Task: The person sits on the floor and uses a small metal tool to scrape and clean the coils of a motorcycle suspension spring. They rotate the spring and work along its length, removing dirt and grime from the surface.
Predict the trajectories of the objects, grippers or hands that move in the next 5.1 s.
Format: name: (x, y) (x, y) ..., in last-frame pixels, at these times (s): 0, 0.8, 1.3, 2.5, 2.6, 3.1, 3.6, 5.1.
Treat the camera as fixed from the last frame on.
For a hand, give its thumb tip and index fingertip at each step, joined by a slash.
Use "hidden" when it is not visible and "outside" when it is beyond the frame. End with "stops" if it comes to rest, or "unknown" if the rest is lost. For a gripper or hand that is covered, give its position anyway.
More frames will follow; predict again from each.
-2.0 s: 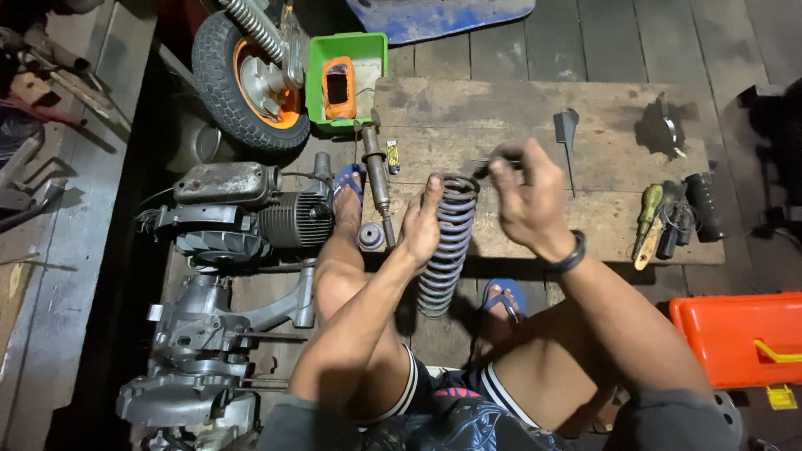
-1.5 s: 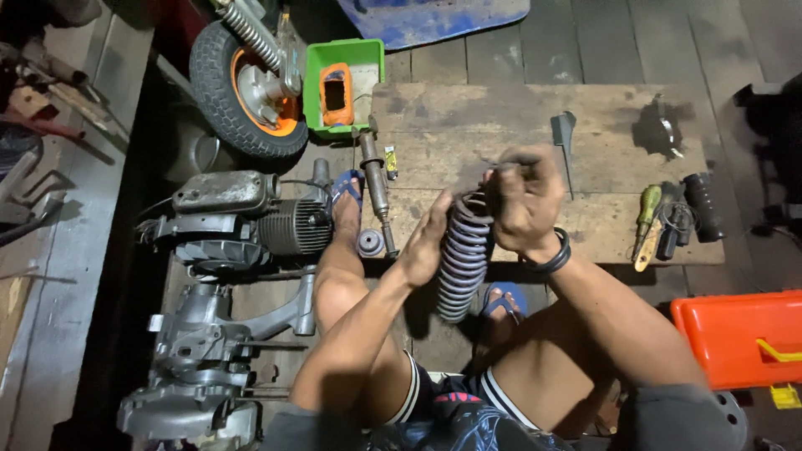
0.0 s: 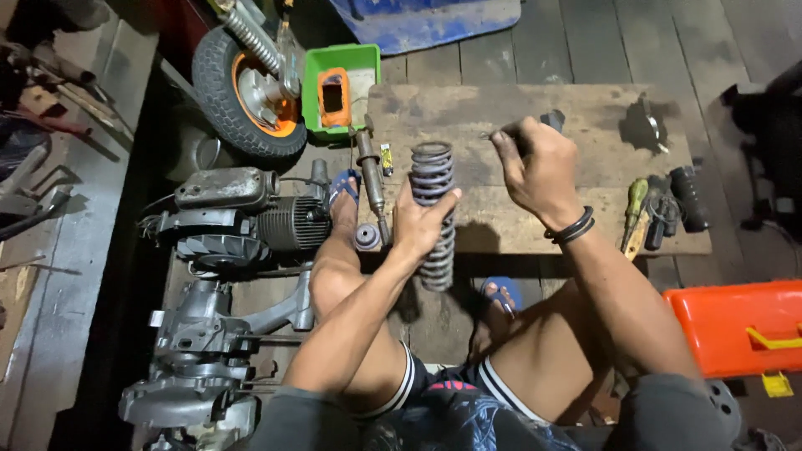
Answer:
metal suspension coil spring: (435, 215) (421, 213) (419, 211) (411, 215) (414, 221) (408, 219) (406, 218) (398, 214)
small metal scraping tool: (499, 134) (501, 140) (516, 149) (487, 177) (489, 177) (491, 213) (487, 210) (475, 206)
left hand: (462, 190)/(437, 175) (453, 191)/(432, 176) (461, 203)/(432, 178) (456, 228)/(430, 184) (461, 235)/(436, 192) (450, 234)/(437, 189) (447, 233)/(437, 189) (440, 226)/(426, 182)
right hand: (501, 132)/(501, 138) (499, 143)/(505, 135) (510, 159)/(508, 144) (480, 179)/(475, 169) (479, 181)/(474, 169) (488, 217)/(489, 222) (480, 215)/(488, 222) (475, 212)/(481, 218)

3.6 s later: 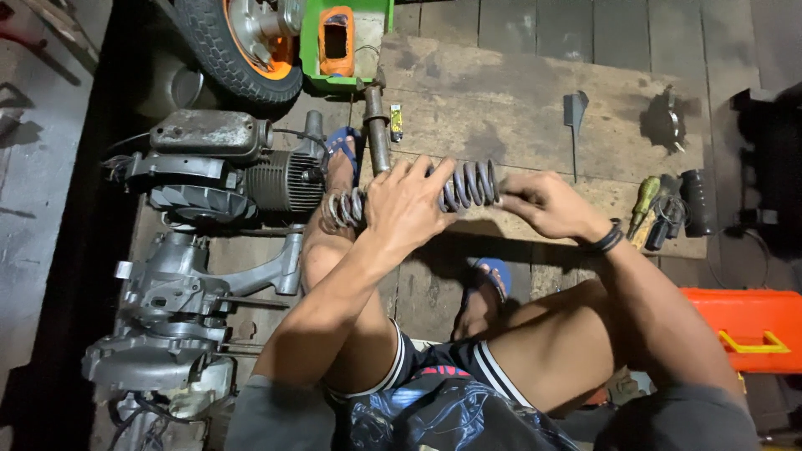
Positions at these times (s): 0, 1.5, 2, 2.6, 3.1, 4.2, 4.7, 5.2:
small metal scraping tool: (503, 197) (490, 190) (502, 181) (488, 197) (522, 160) (503, 165) stops
left hand: (456, 217)/(452, 167) (448, 208)/(440, 158) (452, 211)/(444, 160) (447, 213)/(441, 161) (461, 201)/(441, 143) (457, 199)/(438, 146) (457, 203)/(440, 149) (463, 205)/(439, 162)
right hand: (494, 201)/(502, 209) (489, 198)/(494, 204) (493, 186)/(505, 196) (491, 207)/(493, 210) (522, 166)/(521, 161) (499, 164)/(508, 190) (496, 171)/(503, 170) (496, 167)/(498, 169)

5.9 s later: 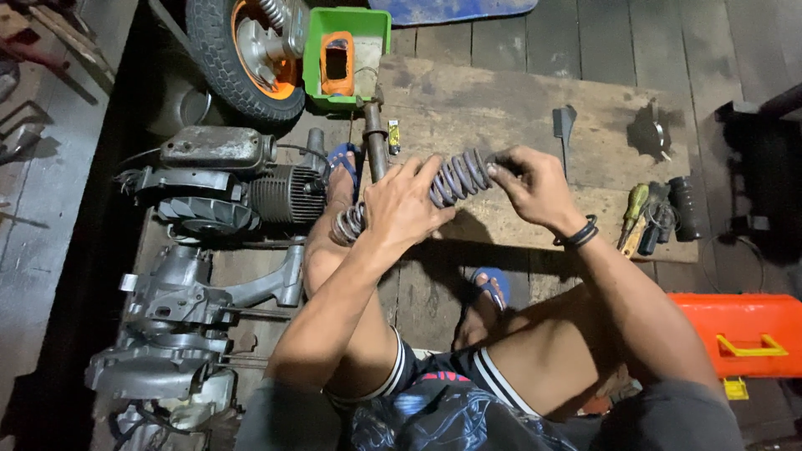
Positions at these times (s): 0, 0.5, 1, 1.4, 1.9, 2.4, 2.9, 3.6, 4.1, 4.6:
metal suspension coil spring: (411, 198) (409, 201) (412, 197) (396, 181) (408, 194) (433, 217) (413, 178) (428, 187) (429, 181) (414, 182)
small metal scraping tool: (494, 163) (496, 187) (493, 164) (480, 194) (492, 176) (499, 166) (514, 157) (497, 155) (504, 166) (488, 171)
left hand: (457, 214)/(440, 161) (453, 217)/(441, 169) (453, 215)/(441, 164) (434, 165)/(432, 149) (455, 212)/(439, 156) (463, 227)/(465, 199) (454, 188)/(424, 149) (473, 196)/(446, 161) (472, 198)/(449, 154) (452, 198)/(440, 150)
right hand: (489, 169)/(494, 169) (492, 194)/(494, 192) (490, 169)/(492, 167) (485, 195)/(486, 205) (492, 178)/(490, 174) (506, 164)/(501, 161) (515, 161)/(516, 156) (513, 153)/(510, 152) (506, 166)/(503, 160) (488, 177)/(491, 179)

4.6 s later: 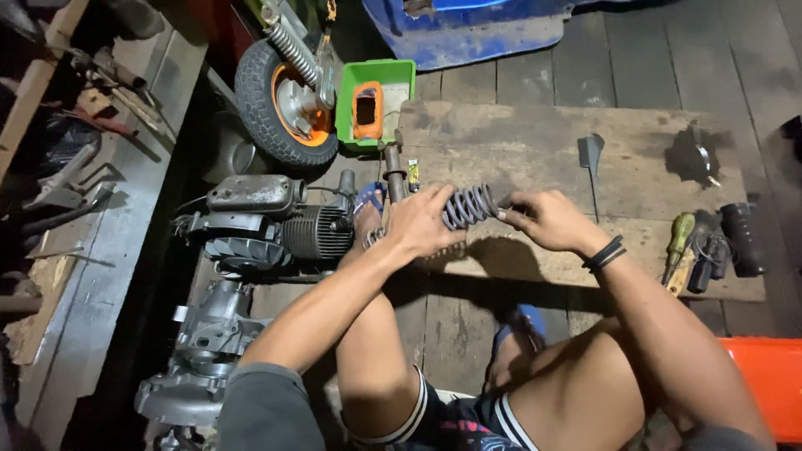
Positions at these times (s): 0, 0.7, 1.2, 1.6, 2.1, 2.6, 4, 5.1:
metal suspension coil spring: (430, 222) (418, 225) (415, 220) (414, 218) (416, 222) (414, 216) (409, 207) (457, 245)
small metal scraping tool: (503, 209) (475, 187) (480, 196) (474, 189) (479, 190) (484, 199) (478, 196) (481, 179)
left hand: (468, 237)/(454, 191) (454, 234)/(430, 203) (457, 228)/(431, 195) (456, 228)/(434, 196) (456, 226)/(432, 193) (455, 223)/(431, 182) (447, 215)/(427, 175) (489, 268)/(480, 225)
right hand: (502, 215)/(507, 217) (475, 191)/(476, 184) (476, 202)/(478, 204) (472, 195)/(472, 192) (479, 196)/(477, 193) (484, 206)/(481, 201) (480, 202)/(476, 198) (487, 181)/(480, 176)

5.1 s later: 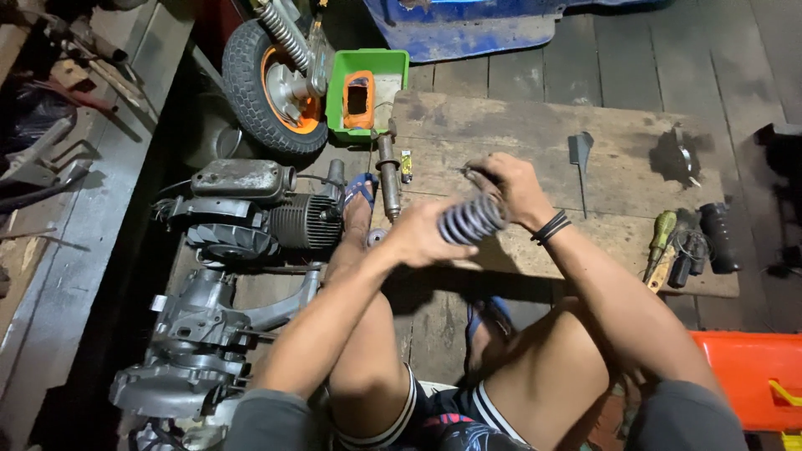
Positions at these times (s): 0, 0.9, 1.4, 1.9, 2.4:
metal suspension coil spring: (445, 233) (416, 208) (414, 210) stops
small metal scraping tool: (470, 169) (499, 184) (494, 190) (490, 190) (488, 180)
left hand: (476, 256)/(468, 214) (453, 225)/(437, 175) (452, 228)/(440, 181) (449, 228)/(439, 187) (453, 230)/(439, 191)
right hand: (476, 171)/(469, 166) (498, 187)/(498, 174) (500, 191)/(505, 187) (495, 199)/(501, 194) (494, 183)/(500, 179)

